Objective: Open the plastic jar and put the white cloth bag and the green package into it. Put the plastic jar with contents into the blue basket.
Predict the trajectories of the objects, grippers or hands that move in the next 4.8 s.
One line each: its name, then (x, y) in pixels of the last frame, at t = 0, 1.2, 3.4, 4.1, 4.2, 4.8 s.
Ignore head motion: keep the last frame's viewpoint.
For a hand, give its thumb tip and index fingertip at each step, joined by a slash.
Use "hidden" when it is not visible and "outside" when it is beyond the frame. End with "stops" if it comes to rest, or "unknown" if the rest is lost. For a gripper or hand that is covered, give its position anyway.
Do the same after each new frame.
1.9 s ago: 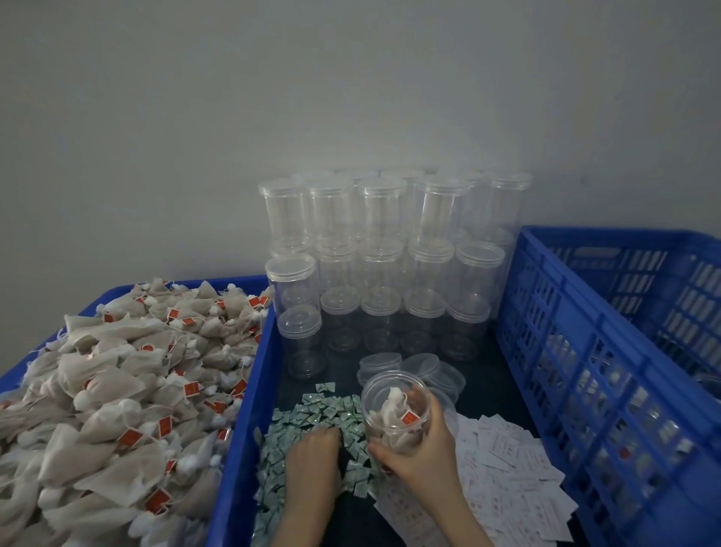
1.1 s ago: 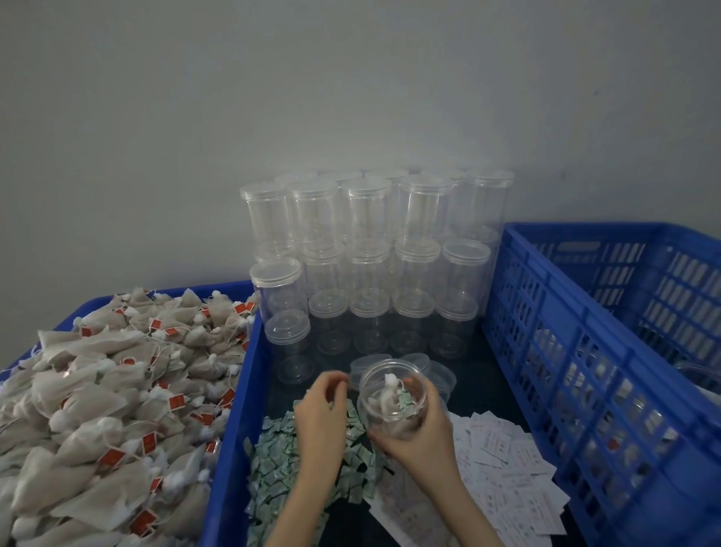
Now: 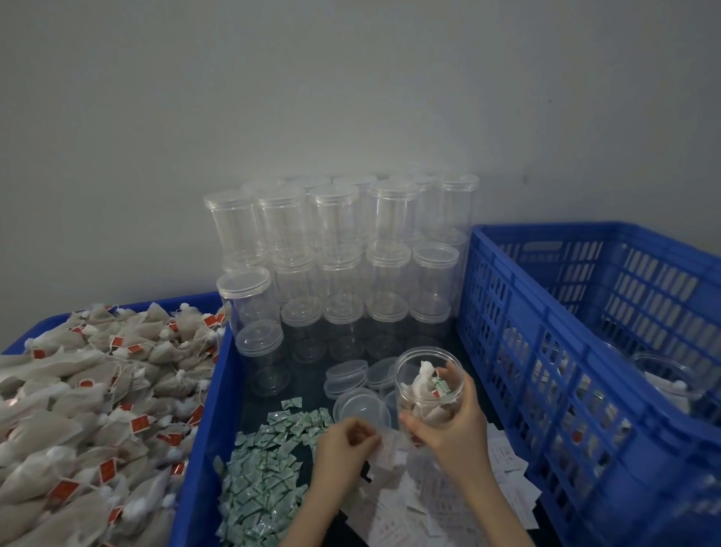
clear plastic jar with cloth bags: (429, 392) (414, 380) hidden hidden hidden hidden
white paper slip: (384, 448) (411, 362) hidden hidden hidden hidden
left hand: (378, 440)/(379, 439) (410, 386)/(394, 324) (423, 393)/(439, 386) (421, 334)/(439, 326) (421, 332)/(439, 324) (284, 346)/(277, 324)
right hand: (396, 421)/(434, 371) (407, 389)/(426, 327) (558, 319)/(574, 306) (545, 330)/(565, 303) (554, 327)/(561, 295) (401, 294)/(391, 285)

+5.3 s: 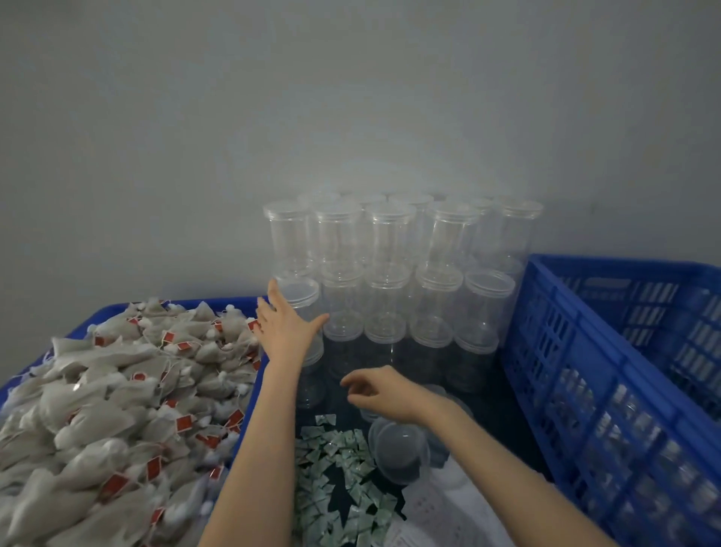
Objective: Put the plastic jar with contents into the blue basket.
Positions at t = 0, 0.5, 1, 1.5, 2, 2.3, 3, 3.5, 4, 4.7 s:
clear lidded plastic jar: (301, 310) (304, 304) (266, 316) (258, 336) (247, 346) (258, 346) (275, 319) (341, 368) (346, 378) hidden
clear plastic jar: (290, 237) (290, 237) (291, 248) (291, 278) (304, 280) (324, 286) (358, 305) (361, 291) (354, 289) (350, 286)
clear lidded plastic jar: (390, 235) (390, 235) (390, 235) (390, 235) (390, 235) (390, 235) (390, 235) (390, 235) (390, 235) (447, 241)
clear round jar lid: (287, 209) (287, 209) (293, 247) (291, 283) (305, 284) (325, 285) (362, 284) (364, 266) (360, 260) (351, 270)
left hand: (327, 314)/(272, 281) (323, 298)/(272, 269) (301, 305)/(257, 255) (286, 331)/(265, 282) (284, 330)/(280, 265) (294, 327)/(289, 263) (319, 303)/(304, 251) (351, 372)/(324, 329) (358, 388)/(335, 350) (455, 258)/(441, 207)
right hand: (347, 398)/(339, 382) (336, 357)/(363, 309) (276, 250)/(299, 218) (291, 278)/(294, 262) (317, 307)/(301, 253) (321, 320)/(327, 256) (366, 306)/(353, 258) (365, 287)/(357, 242) (361, 280)/(353, 238) (369, 287)/(359, 248)

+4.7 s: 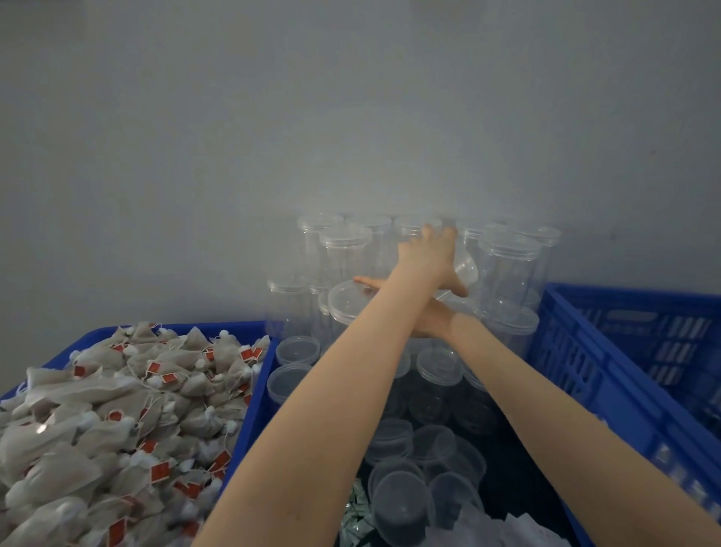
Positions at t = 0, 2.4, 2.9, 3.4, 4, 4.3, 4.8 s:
clear plastic jar: (350, 316) (379, 442) (381, 437) (393, 452) (402, 475) (415, 474) (449, 454)
clear lidded plastic jar: (456, 272) (289, 344) stops
clear round jar lid: (351, 299) (376, 404) (377, 400) (389, 415) (400, 444) (409, 439) (396, 386)
left hand: (466, 290)/(450, 233) (409, 411)/(399, 383) (407, 409)/(387, 359) (436, 442)/(398, 354) (419, 484)/(411, 396) (433, 413)/(391, 388) (419, 386)/(375, 371)

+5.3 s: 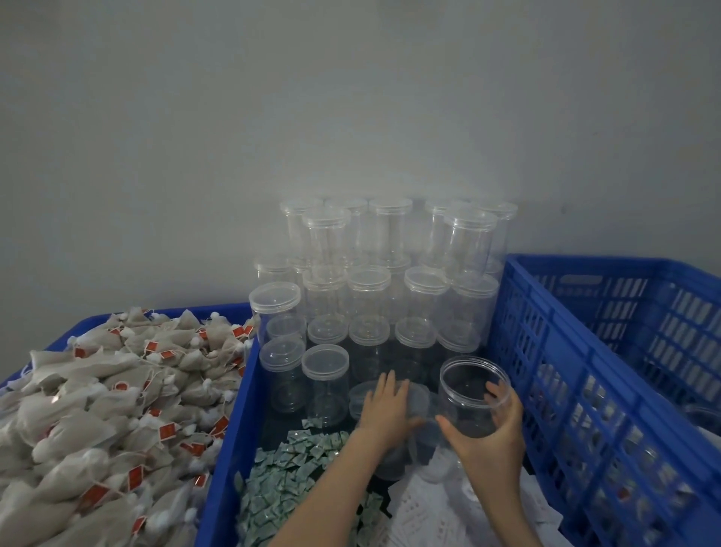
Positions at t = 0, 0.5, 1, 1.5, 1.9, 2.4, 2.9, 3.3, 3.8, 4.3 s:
clear plastic jar: (472, 399) (329, 390) (263, 419) (261, 424) (255, 426) (253, 435) (252, 430) (255, 425) (267, 433) (275, 425)
white cloth bag with red tag: hidden hidden hidden (161, 376) (225, 359) (257, 453) (256, 453) (259, 447) hidden hidden
white cloth bag with red tag: hidden hidden hidden hidden hidden hidden (142, 384) (212, 358) (261, 432) (274, 439)
left hand: (424, 416)/(403, 375) (253, 331)/(250, 345) (156, 432)/(161, 415) (170, 371)/(172, 376) (216, 335)/(230, 337) (253, 392)/(270, 394) (132, 380)/(137, 389) (211, 352)/(220, 348) (273, 414)/(281, 423) (209, 436)/(203, 426)
right hand: (430, 421)/(487, 379) (293, 431)/(336, 361) (231, 469)/(271, 387) (231, 476)/(268, 392) (226, 476)/(262, 390) (224, 489)/(257, 396) (222, 485)/(258, 399) (227, 476)/(262, 393) (239, 474)/(269, 388) (246, 474)/(281, 393)

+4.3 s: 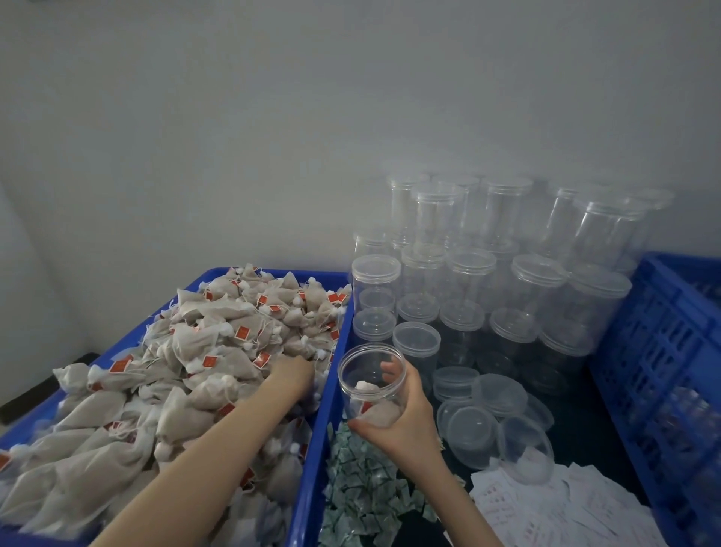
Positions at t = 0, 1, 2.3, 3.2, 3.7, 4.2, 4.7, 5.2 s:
clear plastic jar: (374, 388) (370, 398) (374, 391) (384, 392) (383, 396) (398, 398) (428, 408) (475, 410)
white cloth bag with red tag: hidden hidden (318, 315) (383, 400) (383, 404) hidden hidden hidden
white cloth bag with red tag: hidden hidden hidden hidden (305, 355) (401, 386) (429, 399) (481, 404)
left hand: (306, 386)/(300, 377) (371, 406)/(376, 400) (317, 306)/(316, 301) (297, 396)/(296, 377) (306, 348)/(311, 340) (400, 374)/(412, 361) (433, 379)/(447, 389) (391, 450)/(395, 434)
right hand: (347, 426)/(381, 359) (338, 429)/(372, 359) (349, 430)/(382, 366) (355, 424)/(391, 365) (357, 430)/(392, 368) (369, 420)/(404, 365) (397, 430)/(434, 370) (443, 442)/(480, 386)

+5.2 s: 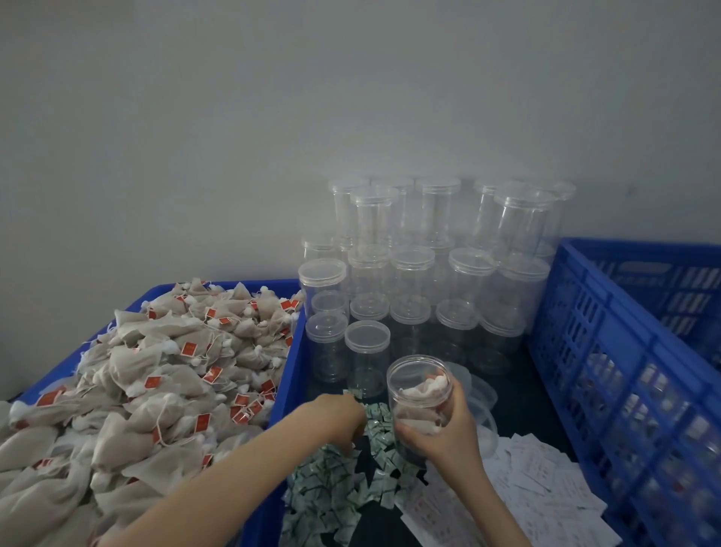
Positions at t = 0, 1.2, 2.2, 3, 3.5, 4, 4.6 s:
clear plastic jar: (420, 397) (435, 415) (530, 389) (543, 388) (520, 394) (493, 397) (486, 388)
white cloth bag with red tag: (425, 390) (443, 400) (540, 383) (553, 382) (530, 389) (499, 388) (493, 372)
small green packet: hidden hidden (523, 380) (539, 380) (515, 392) hidden hidden
white paper slip: hidden hidden hidden (520, 457) (495, 356) (494, 410) (602, 337)
left hand: (347, 447)/(352, 431) (434, 385)/(438, 386) (521, 517)/(521, 501) (490, 498)/(510, 496) (469, 350)/(475, 347) (460, 363)/(487, 360) (493, 410)/(461, 319)
right hand: (391, 431)/(425, 373) (407, 437)/(444, 378) (496, 418)/(542, 369) (507, 416)/(553, 369) (481, 424)/(527, 371) (459, 426)/(502, 371) (456, 385)/(483, 322)

